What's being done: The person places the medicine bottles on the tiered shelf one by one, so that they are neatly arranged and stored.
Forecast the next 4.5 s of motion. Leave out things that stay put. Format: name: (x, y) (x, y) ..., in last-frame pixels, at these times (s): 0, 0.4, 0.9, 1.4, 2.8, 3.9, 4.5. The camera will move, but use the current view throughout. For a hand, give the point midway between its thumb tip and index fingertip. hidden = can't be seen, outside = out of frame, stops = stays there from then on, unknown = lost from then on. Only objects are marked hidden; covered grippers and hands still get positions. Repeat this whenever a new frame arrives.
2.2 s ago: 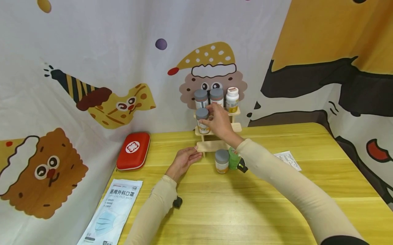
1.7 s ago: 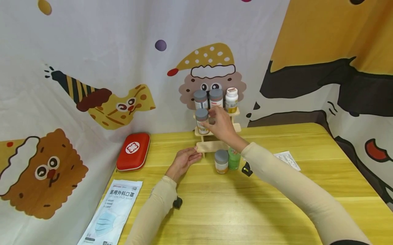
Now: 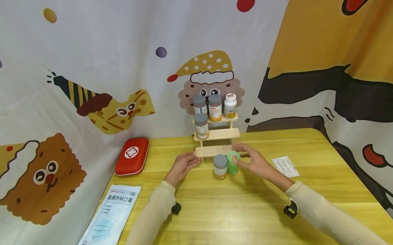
green medicine bottle: (233, 163) (233, 163) (233, 163) (233, 163) (231, 144) (218, 126) (216, 125)
right hand: (234, 153) (233, 157) (234, 159) (234, 159) (233, 136) (219, 121) (219, 118)

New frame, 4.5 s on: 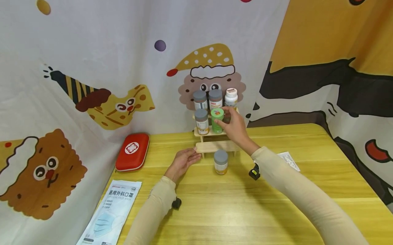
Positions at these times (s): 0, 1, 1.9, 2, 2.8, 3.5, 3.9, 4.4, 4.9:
gray-capped medicine bottle: (220, 162) (220, 162) (220, 162) (220, 162) (220, 162) (221, 162) (221, 162) (223, 161) (229, 150)
right hand: (219, 114) (221, 118) (228, 127) (227, 130) (223, 151) (221, 157) (221, 158) (223, 157) (228, 143)

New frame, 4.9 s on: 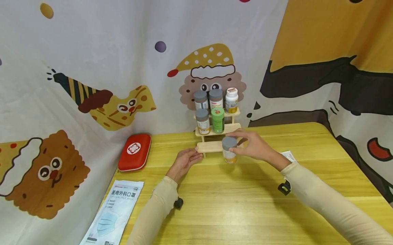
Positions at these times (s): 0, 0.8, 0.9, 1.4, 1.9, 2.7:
gray-capped medicine bottle: (230, 150) (236, 126) (236, 125) (234, 120) stops
right hand: (229, 143) (238, 119) (238, 118) (236, 113) (236, 113) (237, 111)

